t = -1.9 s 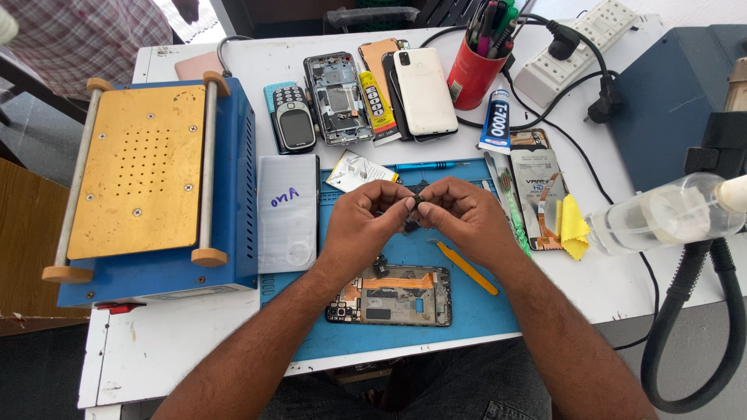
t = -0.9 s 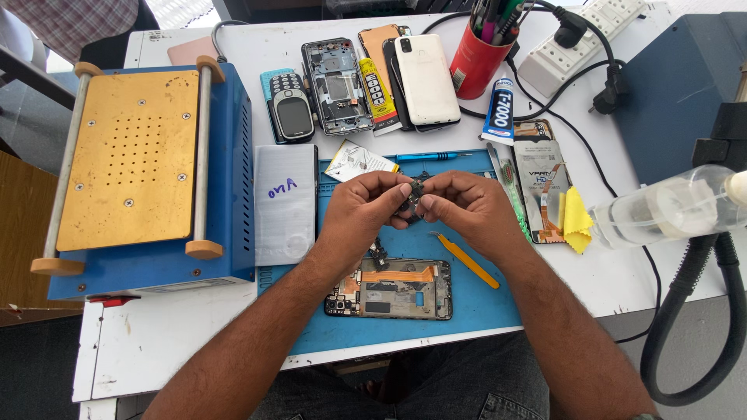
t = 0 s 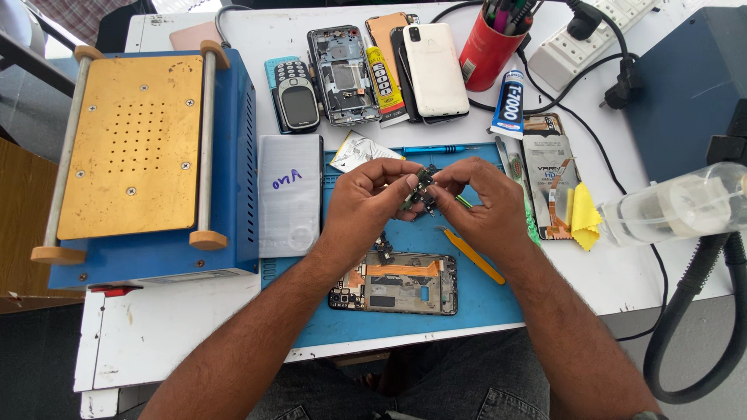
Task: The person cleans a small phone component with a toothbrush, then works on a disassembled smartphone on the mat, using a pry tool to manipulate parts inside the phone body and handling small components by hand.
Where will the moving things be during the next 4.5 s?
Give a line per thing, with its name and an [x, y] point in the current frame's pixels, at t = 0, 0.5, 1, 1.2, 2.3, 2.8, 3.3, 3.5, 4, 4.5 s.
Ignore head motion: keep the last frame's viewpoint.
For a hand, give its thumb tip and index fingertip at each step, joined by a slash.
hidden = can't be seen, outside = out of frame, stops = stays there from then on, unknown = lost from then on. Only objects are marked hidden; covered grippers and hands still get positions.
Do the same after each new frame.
left hand: [412, 178]/[418, 171] [413, 181]/[419, 169] [416, 186]/[424, 173] [413, 184]/[421, 173] [417, 190]/[420, 181] [418, 192]/[423, 181] [418, 190]/[419, 178] [423, 197]/[423, 184] [425, 198]/[421, 188] [406, 177]/[413, 163]
right hand: [432, 190]/[441, 181] [437, 187]/[443, 181] [438, 189]/[443, 184] [442, 188]/[446, 171] [435, 191]/[441, 179] [432, 196]/[439, 182] [442, 188]/[444, 181] [439, 188]/[443, 182] [440, 190]/[444, 184] [450, 177]/[448, 169]

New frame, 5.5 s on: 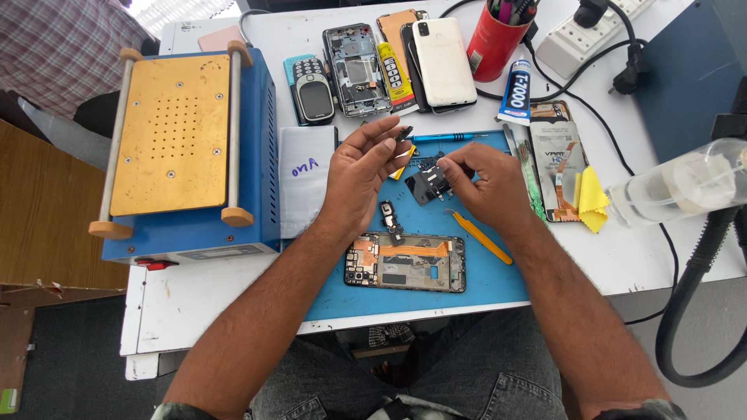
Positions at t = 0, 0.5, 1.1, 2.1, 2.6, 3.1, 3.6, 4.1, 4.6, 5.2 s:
small green circuit board: [399, 134] [412, 142] [431, 188] [437, 231] [449, 245] [451, 256] [449, 261] stops
left hand: [390, 136]/[399, 116] [401, 145]/[405, 114] [415, 173]/[433, 140] [419, 250]/[428, 224] [432, 270]/[439, 234] [434, 275]/[441, 243] [435, 240]/[439, 231] [435, 291]/[426, 266] stops
right hand: [441, 164]/[445, 165] [438, 164]/[441, 163] [453, 191]/[450, 170] [470, 234]/[466, 219] [449, 279]/[472, 228] [445, 290]/[482, 236] [448, 300]/[475, 249] [459, 290]/[463, 260] [454, 298]/[456, 265] [448, 294]/[450, 258]

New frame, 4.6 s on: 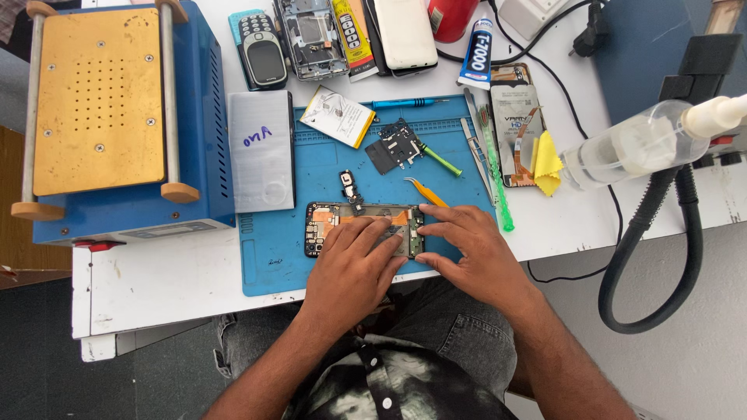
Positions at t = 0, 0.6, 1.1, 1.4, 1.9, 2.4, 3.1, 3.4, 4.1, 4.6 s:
small green circuit board: [416, 232] [415, 232] [416, 235] [407, 235] [399, 240] [399, 240] [402, 239] stops
opened smartphone body with orange flex cable: [364, 230] [364, 231] [363, 231] [355, 225] [347, 230] stops
left hand: [403, 262]/[395, 237] [401, 262]/[395, 237] [401, 266]/[396, 243] [382, 264]/[385, 253] [383, 269]/[398, 229] [385, 271]/[384, 220] [388, 272]/[388, 224] [388, 271]/[389, 224] [389, 272]/[396, 245] [395, 269]/[396, 248]
right hand: [420, 264]/[422, 232] [415, 260]/[416, 226] [416, 267]/[418, 230] [406, 266]/[410, 228] [399, 267]/[409, 213] [397, 268]/[406, 218] [405, 284]/[406, 251] [403, 282]/[405, 249] [409, 267]/[415, 224] [409, 251]/[411, 216]

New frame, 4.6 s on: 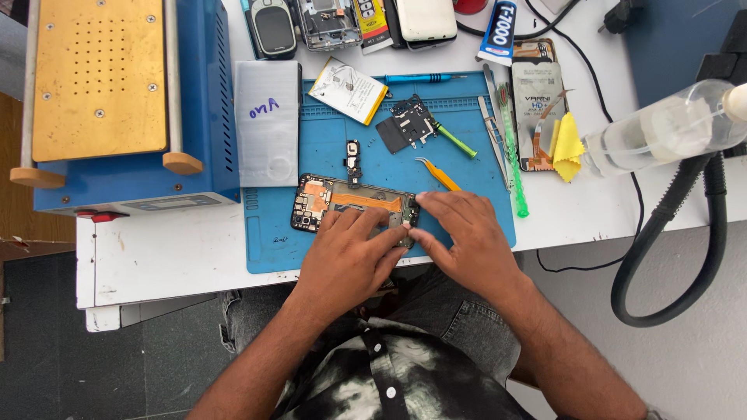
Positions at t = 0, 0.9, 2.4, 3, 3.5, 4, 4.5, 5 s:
orange curved tweezers: [445, 180] [445, 180] [445, 180] [445, 180] [449, 185] [445, 200] [482, 204] [471, 203]
left hand: [402, 253]/[403, 231] [404, 254]/[404, 230] [408, 254]/[411, 226] [414, 248]/[409, 197] [419, 249]/[404, 198] [422, 251]/[404, 198] [424, 253]/[409, 196] [425, 256]/[411, 198]
right hand: [417, 235]/[421, 199] [444, 220]/[423, 195] [454, 219]/[429, 194] [441, 225]/[422, 199] [452, 194]/[451, 172] [458, 206]/[451, 188] [497, 190]/[490, 173] [460, 218]/[464, 204]

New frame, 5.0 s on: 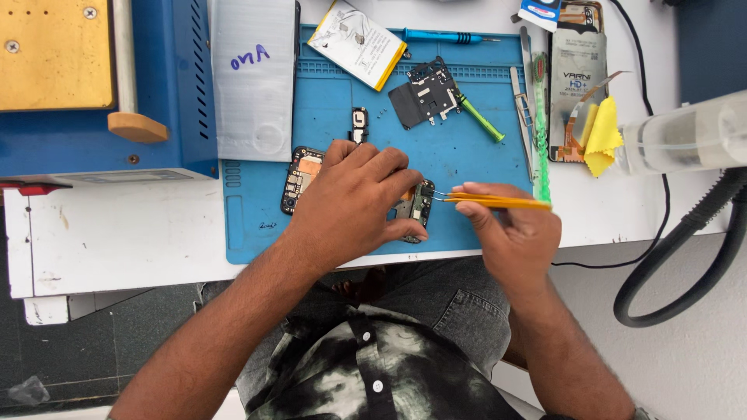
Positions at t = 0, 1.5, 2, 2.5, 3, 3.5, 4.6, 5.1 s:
opened smartphone body with orange flex cable: [357, 195] [352, 205] [349, 204] [348, 204] stops
orange curved tweezers: [496, 201] [478, 223] [476, 219] [473, 216] [474, 215] [473, 217] [476, 215] [474, 210]
left hand: [424, 244]/[413, 179] [421, 256]/[416, 193] [417, 253]/[414, 193] [415, 254]/[411, 193] [413, 253]/[409, 193] [411, 255]/[406, 194] [411, 257]/[405, 192] [408, 255]/[400, 194]
right hand: [464, 204]/[470, 188] [451, 218]/[462, 210] [447, 214]/[459, 207] [443, 212]/[454, 205] [442, 211]/[454, 205] [441, 213]/[453, 206] [444, 211]/[457, 204] [440, 207]/[451, 199]

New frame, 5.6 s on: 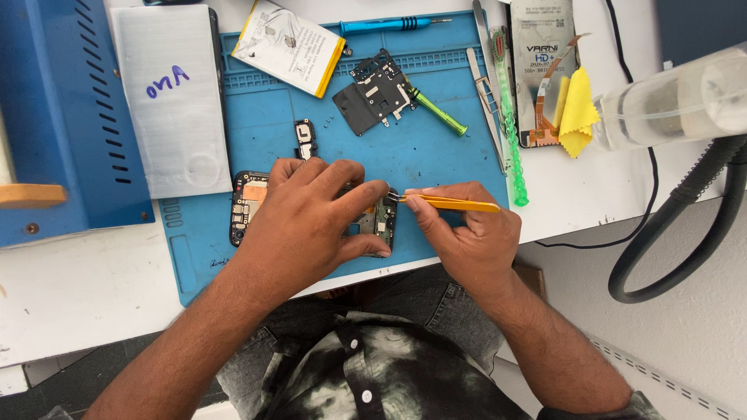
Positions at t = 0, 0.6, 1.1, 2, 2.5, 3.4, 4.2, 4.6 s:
small green circuit board: [385, 220] [395, 217] [403, 219] [397, 221] [399, 222] [400, 222] [397, 222] [393, 224]
opened smartphone body with orange flex cable: [313, 215] [327, 212] [335, 214] [330, 213] [332, 214] [333, 213] [330, 214] [324, 212]
orange curved tweezers: [449, 203] [437, 227] [441, 233] [429, 240] [431, 241] [437, 240] [427, 240] [421, 239]
left hand: [387, 259]/[376, 195] [401, 254]/[382, 192] [410, 259]/[393, 198] [397, 258]/[390, 196] [400, 258]/[392, 196] [401, 260]/[395, 196] [399, 260]/[394, 194] [391, 262]/[386, 196]
right hand: [417, 202]/[428, 194] [427, 213]/[409, 190] [436, 220]/[418, 195] [427, 221]/[409, 194] [430, 221]/[414, 195] [431, 221]/[418, 195] [431, 223]/[414, 196] [425, 225]/[406, 195]

